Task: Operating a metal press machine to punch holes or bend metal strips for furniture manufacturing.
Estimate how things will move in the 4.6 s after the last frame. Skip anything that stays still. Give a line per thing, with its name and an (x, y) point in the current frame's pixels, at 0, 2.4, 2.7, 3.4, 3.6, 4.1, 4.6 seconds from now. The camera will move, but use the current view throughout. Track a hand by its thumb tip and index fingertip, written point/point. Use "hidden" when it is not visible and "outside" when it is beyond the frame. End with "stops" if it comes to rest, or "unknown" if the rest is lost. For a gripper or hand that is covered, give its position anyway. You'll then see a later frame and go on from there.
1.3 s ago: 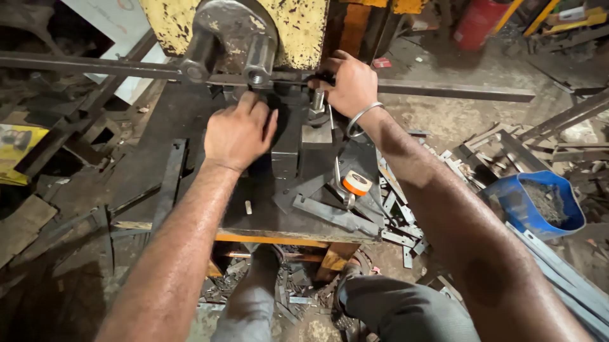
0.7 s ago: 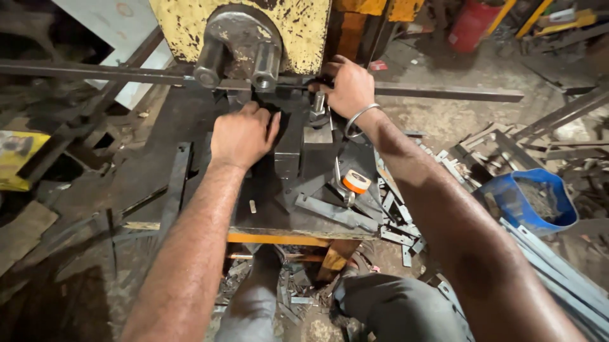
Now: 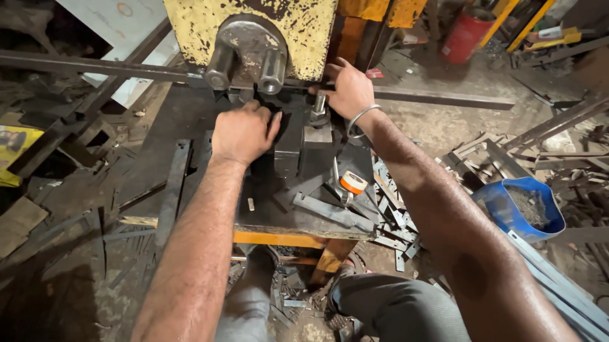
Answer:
flat grey metal strip: (320, 84) hidden (269, 269) (359, 312) (351, 311) (351, 311) (354, 289)
flat grey metal strip: hidden (496, 284) (503, 291) (436, 302) (423, 300) (410, 290) (385, 304)
right hand: (310, 90)/(321, 67) (501, 295)/(514, 294) (507, 302)/(513, 299) (452, 319)/(466, 295) (439, 318)/(454, 295) (426, 319)/(443, 296) outside/(388, 323)

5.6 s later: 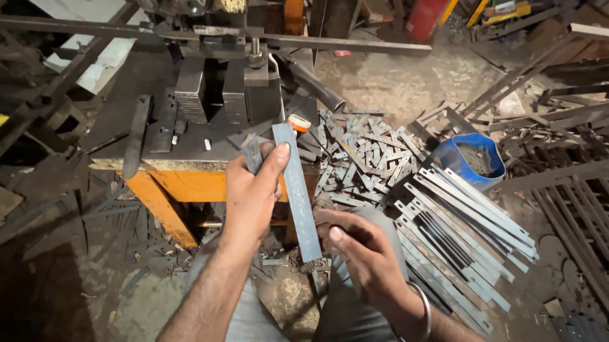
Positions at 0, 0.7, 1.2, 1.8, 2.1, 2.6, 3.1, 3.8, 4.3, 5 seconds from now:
flat grey metal strip: (253, 157) (240, 149) (225, 86) (236, 86) stops
flat grey metal strip: (297, 193) (294, 157) (322, 66) (288, 49) (277, 46) (275, 47) (272, 46) stops
left hand: (283, 150)/(278, 167) (270, 135)/(272, 147) (220, 84)/(223, 73) (229, 89)/(232, 74) (229, 88)/(228, 77) (230, 87)/(224, 78) (230, 83)/(224, 77) (227, 90)/(220, 74) (231, 76)/(221, 74) (234, 82)/(225, 78)
right hand: (335, 232)/(318, 218) (306, 197)/(321, 169) (342, 79)/(347, 76) (293, 56)/(298, 46) (284, 55)/(297, 40) (279, 53)/(293, 40) (275, 52)/(294, 40) (270, 51)/(284, 41) stops

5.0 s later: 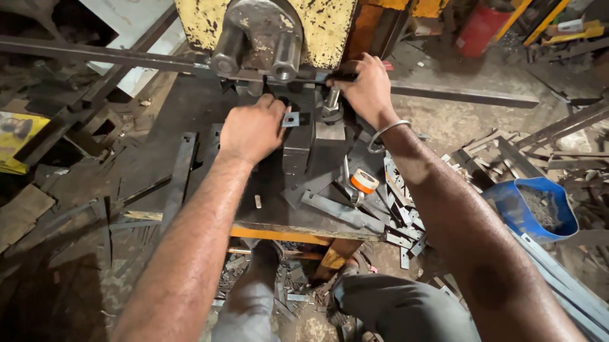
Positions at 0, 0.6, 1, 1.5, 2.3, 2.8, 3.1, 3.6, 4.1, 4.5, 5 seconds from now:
flat grey metal strip: (288, 120) (288, 113) (285, 113) (265, 119) (335, 316) (339, 320) (341, 322) (344, 326) outside outside outside
flat grey metal strip: (324, 77) (326, 73) (339, 78) (410, 189) outside (364, 339) (358, 332) (349, 322) outside outside outside
flat grey metal strip: hidden hidden hidden hidden hidden (526, 328) (522, 324) (548, 318) (439, 336) outside (445, 338)
left hand: (284, 120)/(274, 115) (284, 114)/(274, 110) (283, 114)/(273, 109) (276, 117)/(268, 119) (319, 297)/(338, 280) (230, 217)/(237, 231) unknown
right hand: (328, 84)/(338, 72) (328, 82)/(337, 65) (339, 83)/(345, 66) (432, 218)/(450, 200) outside/(431, 329) outside/(545, 340) outside/(540, 341) outside outside outside outside

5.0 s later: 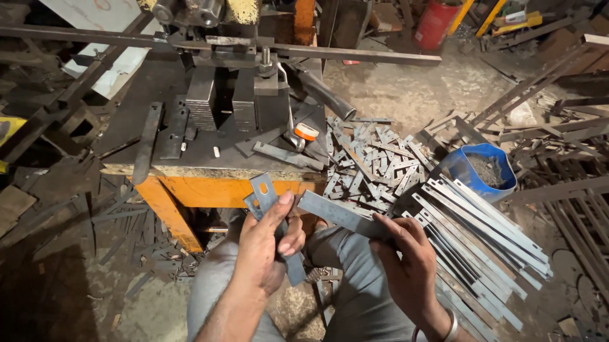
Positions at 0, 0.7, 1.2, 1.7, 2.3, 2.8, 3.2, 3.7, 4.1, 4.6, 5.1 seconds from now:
flat grey metal strip: (256, 209) (245, 110) (246, 93) (248, 93) (249, 93) (247, 88) (247, 88) (247, 93) (250, 95) (250, 89) (248, 87)
flat grey metal strip: (277, 226) (250, 104) (256, 89) (257, 90) (258, 90) (257, 84) (257, 83) (257, 89) (261, 90) (260, 85) (258, 83)
flat grey metal strip: (346, 218) (333, 106) (301, 63) (294, 59) (278, 58) (278, 57) (277, 59) (282, 59) (283, 60) (281, 57) (278, 55)
left hand: (288, 198)/(290, 209) (251, 112)/(246, 106) (238, 97)/(243, 75) (238, 97)/(242, 78) (239, 98)/(241, 81) (235, 96)/(234, 83) (235, 93)/(234, 82) (241, 98)/(237, 88) (245, 99)/(243, 84) (245, 93)/(241, 81) (243, 93)/(239, 81)
right hand: (374, 243)/(379, 215) (358, 126)/(362, 120) (317, 70)/(322, 63) (309, 65)/(312, 55) (278, 60)/(290, 53) (279, 61)/(293, 53) (281, 61)/(287, 53) (281, 64)/(292, 53) (282, 64)/(292, 53) (280, 61)/(289, 53) (280, 60)/(288, 48)

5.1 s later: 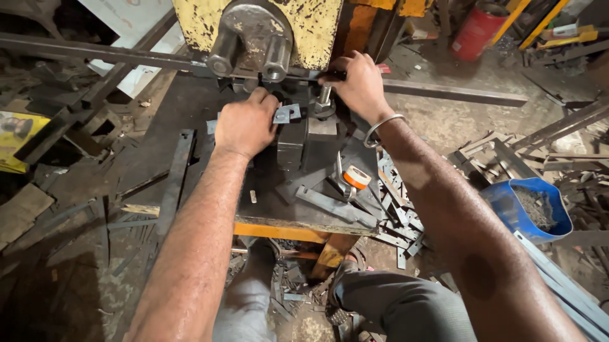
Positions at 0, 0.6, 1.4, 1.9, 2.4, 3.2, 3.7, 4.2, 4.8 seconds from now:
flat grey metal strip: (281, 115) (257, 131) (323, 295) (295, 302) (272, 308) outside outside (305, 167) (295, 124)
flat grey metal strip: (293, 111) (265, 124) hidden hidden hidden hidden hidden hidden hidden
flat grey metal strip: (317, 75) (358, 93) (363, 305) (313, 305) (275, 306) outside outside (313, 161) (306, 120)
flat grey metal strip: hidden hidden hidden (504, 308) (512, 312) (424, 334) (415, 332) (403, 140) (345, 88)
left hand: (274, 122)/(271, 108) (256, 123)/(258, 110) (303, 267)/(331, 262) unknown
right hand: (319, 82)/(330, 68) (379, 109)/(382, 92) (408, 330)/(414, 298) (513, 328)/(527, 319) (518, 326)/(523, 321) outside outside/(455, 333) (424, 179)/(432, 164) (355, 101)/(358, 85)

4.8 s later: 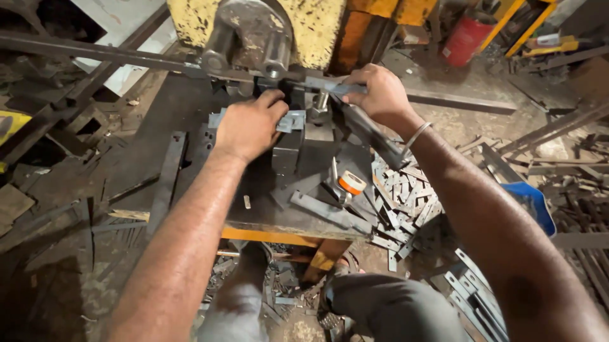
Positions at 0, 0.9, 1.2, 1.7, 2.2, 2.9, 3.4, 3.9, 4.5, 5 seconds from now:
flat grey metal strip: (285, 122) (290, 121) (288, 118) (285, 116) (286, 120) (285, 124) (287, 119) (286, 118) (279, 118) (252, 108)
flat grey metal strip: (296, 118) (300, 117) (298, 114) (295, 112) (296, 115) (295, 120) (297, 116) (296, 115) (289, 114) (258, 102)
flat grey metal strip: (335, 87) (322, 81) (319, 83) (317, 80) (319, 81) (316, 83) (316, 83) (316, 80) (318, 76) (378, 154)
left hand: (277, 132)/(283, 109) (278, 129)/(274, 113) (275, 127)/(270, 113) (271, 125)/(266, 111) (280, 126)/(273, 111) (276, 129)/(270, 120) (276, 123)/(271, 116) (275, 126)/(270, 115) (272, 127)/(264, 114) (253, 112)/(245, 104)
right hand: (344, 100)/(347, 85) (326, 87)/(327, 75) (323, 87)/(328, 78) (319, 85)/(328, 77) (322, 88)/(329, 79) (317, 85)/(327, 74) (321, 84)/(329, 74) (318, 84)/(325, 72) (322, 88)/(327, 73) (413, 180)/(421, 162)

